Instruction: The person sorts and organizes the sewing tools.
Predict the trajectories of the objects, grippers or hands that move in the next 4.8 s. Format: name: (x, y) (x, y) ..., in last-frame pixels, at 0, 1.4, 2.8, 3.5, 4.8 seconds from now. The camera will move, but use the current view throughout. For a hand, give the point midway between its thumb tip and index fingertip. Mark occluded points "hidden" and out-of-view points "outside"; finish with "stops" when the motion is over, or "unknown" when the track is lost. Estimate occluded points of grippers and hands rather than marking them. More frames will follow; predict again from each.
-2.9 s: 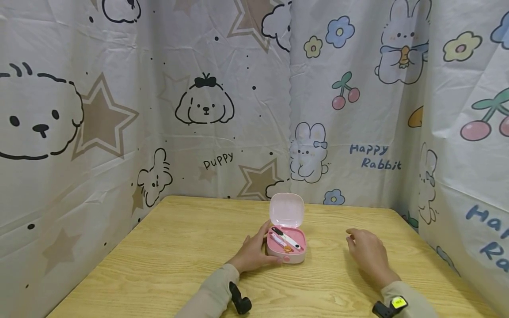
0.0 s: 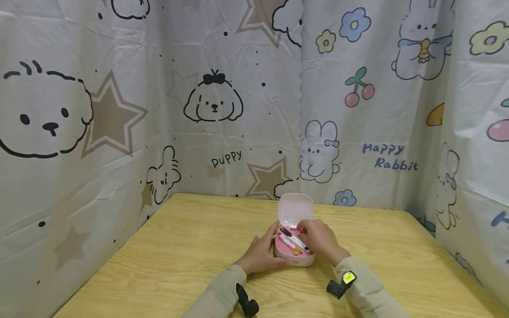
left hand: (285, 236) (276, 194) (278, 196) (282, 199) (284, 203)
right hand: (296, 230) (319, 201) (313, 200) (311, 200) (308, 205)

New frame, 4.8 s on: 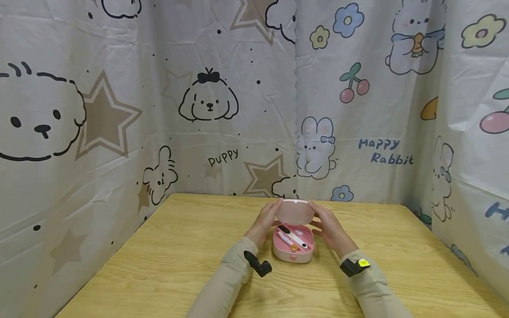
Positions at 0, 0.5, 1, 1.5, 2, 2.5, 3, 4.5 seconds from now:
left hand: (281, 201) (281, 205) (280, 208) (281, 210) (281, 212) (281, 219) (281, 223) (281, 228)
right hand: (305, 202) (306, 205) (306, 208) (306, 210) (304, 213) (304, 221) (304, 227) (302, 232)

